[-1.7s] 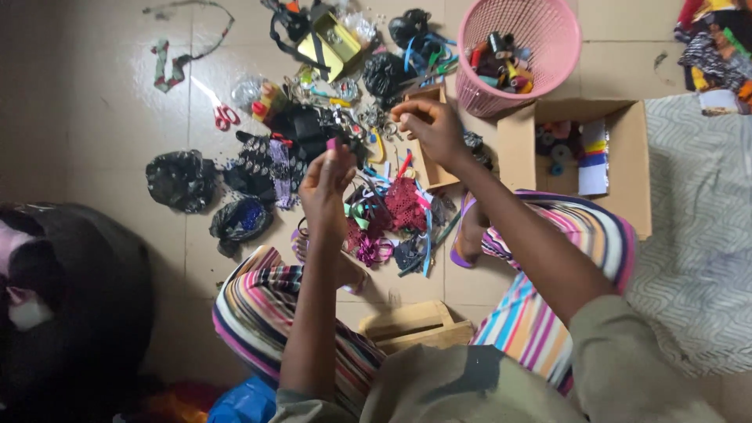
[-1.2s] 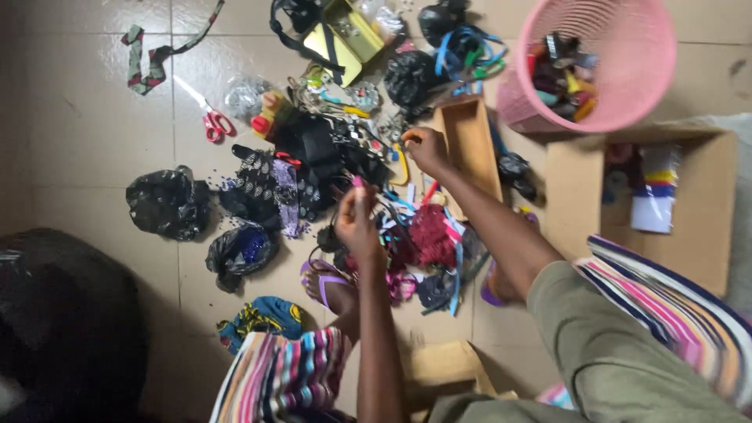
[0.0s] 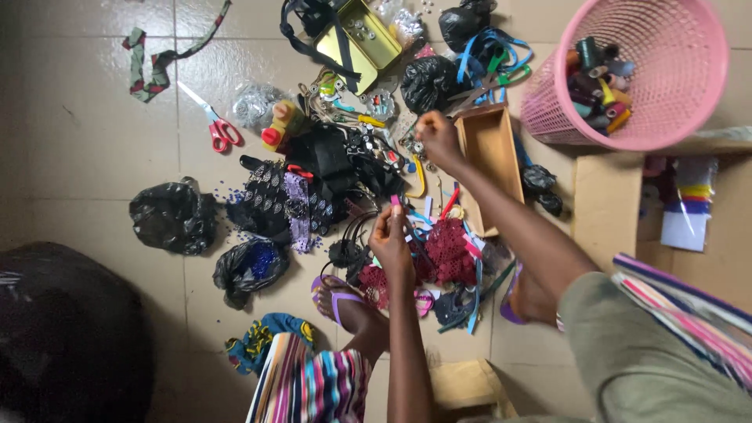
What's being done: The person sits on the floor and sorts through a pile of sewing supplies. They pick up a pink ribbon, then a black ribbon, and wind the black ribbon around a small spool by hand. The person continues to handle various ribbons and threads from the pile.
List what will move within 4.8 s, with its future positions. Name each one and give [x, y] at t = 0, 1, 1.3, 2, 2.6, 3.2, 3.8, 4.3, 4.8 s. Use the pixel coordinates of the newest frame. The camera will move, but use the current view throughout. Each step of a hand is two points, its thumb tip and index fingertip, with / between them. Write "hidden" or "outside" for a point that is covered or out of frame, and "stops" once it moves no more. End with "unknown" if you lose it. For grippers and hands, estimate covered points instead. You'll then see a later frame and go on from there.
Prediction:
pink ribbon roll: [395, 201] [562, 422] outside outside outside outside [696, 372] [708, 246] [667, 223]
left hand: [396, 209]/[398, 207] [544, 385]/[530, 371] [561, 395]/[551, 385] outside outside [571, 405]/[568, 396] [658, 359]/[634, 315] [651, 226]/[647, 213] [605, 211]/[603, 212]
right hand: [420, 126]/[417, 124] [574, 410]/[577, 402] outside/[602, 417] outside outside outside/[575, 383] [683, 373]/[669, 337] [707, 252]/[695, 239] [665, 213]/[670, 211]

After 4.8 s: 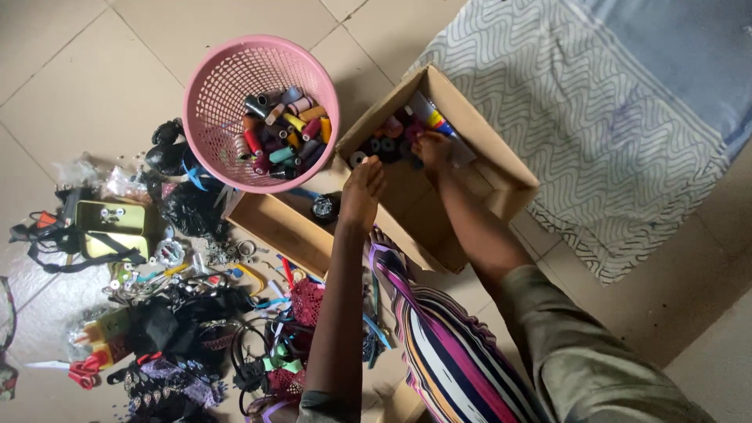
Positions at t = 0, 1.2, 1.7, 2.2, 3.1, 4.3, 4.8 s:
pink ribbon roll: [414, 133] hidden hidden hidden [375, 220] [375, 220] hidden
black ribbon: [249, 361] hidden hidden [164, 368] [234, 385] [230, 358] [236, 335]
left hand: [362, 164]/[375, 158] [159, 386]/[174, 360] [155, 401]/[173, 368] outside [239, 385]/[246, 367] [201, 386]/[219, 374] outside
right hand: [412, 123]/[418, 117] [296, 299]/[296, 296] [279, 327]/[281, 333] [323, 146]/[310, 167] [238, 385]/[237, 385] [245, 346]/[248, 340] [285, 229]/[289, 226]

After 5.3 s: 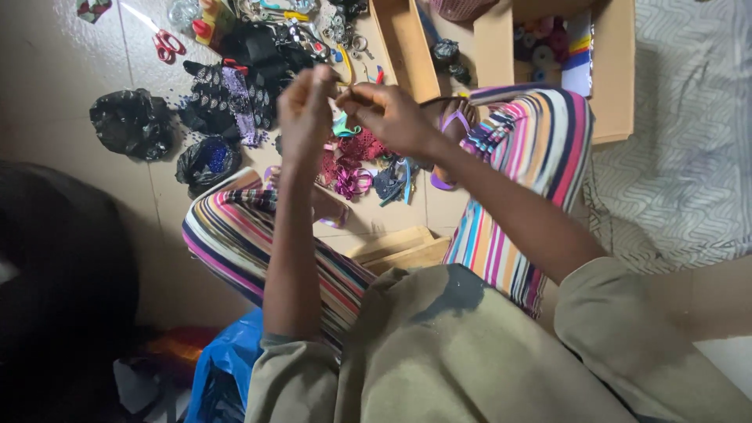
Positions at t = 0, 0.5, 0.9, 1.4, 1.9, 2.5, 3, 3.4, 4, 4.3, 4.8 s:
black ribbon: [343, 87] [165, 15] [202, 17] [221, 0] [224, 4] outside [202, 51] [163, 57] [185, 32] [191, 24] [323, 35]
dark red lace trim: [361, 147] [361, 147] [325, 117] [309, 138] stops
tangle of multicoloured ribbons: [345, 123] [345, 123] [345, 123] [345, 123] [339, 103] [340, 104] [340, 107] [308, 122] [260, 35] [256, 75] [287, 79]
left hand: [323, 71]/[335, 93] [114, 6]/[148, 39] outside/[177, 24] outside/[210, 26] [181, 4]/[210, 22] outside/[205, 37] [113, 31]/[155, 65] [106, 31]/[151, 70] [128, 15]/[169, 59] [133, 17]/[175, 54] [313, 28]/[330, 31]
right hand: [346, 109]/[341, 105] [380, 180]/[371, 170] [317, 123]/[312, 121] [393, 168]/[396, 158] [314, 154]/[310, 144] [327, 150]/[314, 143] [341, 154]/[329, 143] [290, 175]/[286, 159] [300, 61]/[287, 57] [307, 99]/[287, 94] [329, 38]/[313, 12]

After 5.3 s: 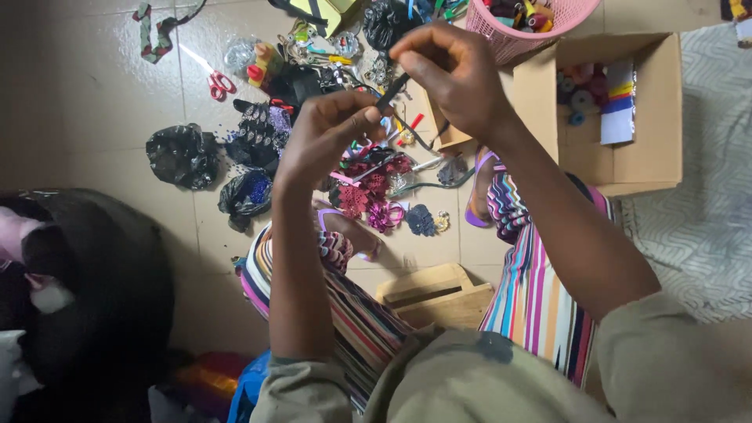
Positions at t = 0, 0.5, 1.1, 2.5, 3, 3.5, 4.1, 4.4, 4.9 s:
black ribbon: [391, 93] [378, 79] [357, 62] [349, 38] [367, 36] [331, 42] [327, 53] [336, 58] [334, 66]
left hand: [376, 111]/[380, 107] [363, 115]/[375, 107] [345, 82]/[353, 79] [341, 45]/[345, 20] [362, 53]/[353, 42] [297, 61]/[310, 66] [307, 50]/[332, 25] [315, 48]/[339, 29] [310, 57]/[330, 41]
right hand: [407, 60]/[400, 56] [385, 33]/[374, 32] [372, 38]/[362, 47] [365, 63]/[348, 81] [394, 12]/[360, 21] outside [353, 57]/[338, 42] [358, 61]/[350, 51] [348, 84]/[342, 69]

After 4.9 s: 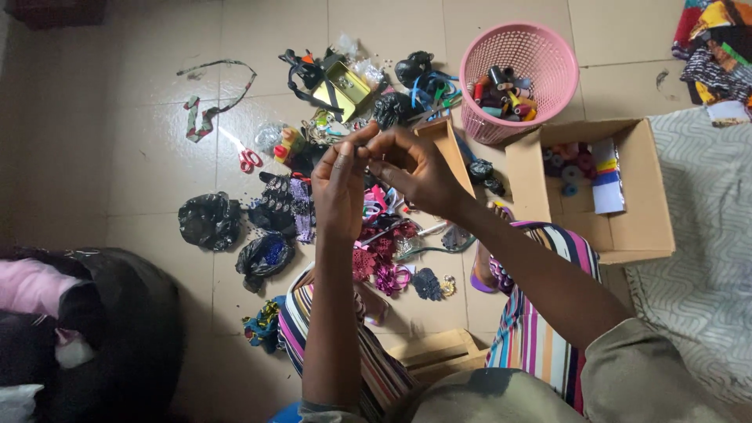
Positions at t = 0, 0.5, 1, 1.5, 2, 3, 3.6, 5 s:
black ribbon: [363, 154] [357, 148] [361, 142] [389, 148] [377, 120] [371, 152] [365, 153] [379, 105]
left hand: [344, 147]/[361, 135] [336, 144]/[352, 133] [349, 143]/[356, 125] [380, 148]/[382, 132] [344, 146]/[357, 152] [347, 146]/[373, 132] [338, 142]/[369, 131] [302, 154]/[315, 155]
right hand: [375, 167]/[370, 156] [366, 174]/[373, 176] [375, 169]/[372, 190] [402, 128]/[379, 144] [450, 67]/[425, 63] [390, 148]/[380, 143] [381, 167]/[375, 148] [553, 10]/outside

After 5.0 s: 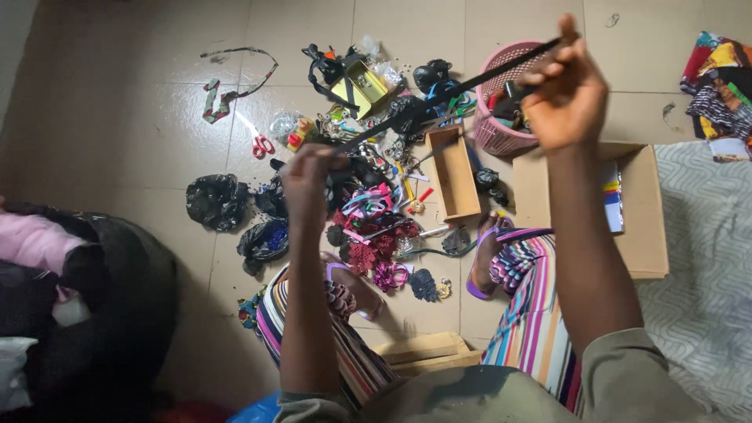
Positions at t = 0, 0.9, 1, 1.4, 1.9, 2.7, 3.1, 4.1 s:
black ribbon: [405, 113] [391, 169] [393, 165] [406, 166] [396, 167] [393, 149] [401, 146] [385, 169]
left hand: [325, 152]/[337, 154] [379, 160]/[398, 158] [386, 162]/[398, 164] [403, 167]/[409, 167] [378, 160]/[401, 152] [383, 152]/[392, 139] [392, 161]/[392, 153] [376, 170]/[395, 163]
right hand: [583, 40]/[568, 19] [401, 174]/[392, 159] [402, 170]/[392, 157] [416, 167]/[405, 154] [414, 170]/[408, 160] [405, 169]/[393, 167] [449, 123]/[426, 121] [396, 181]/[390, 166]

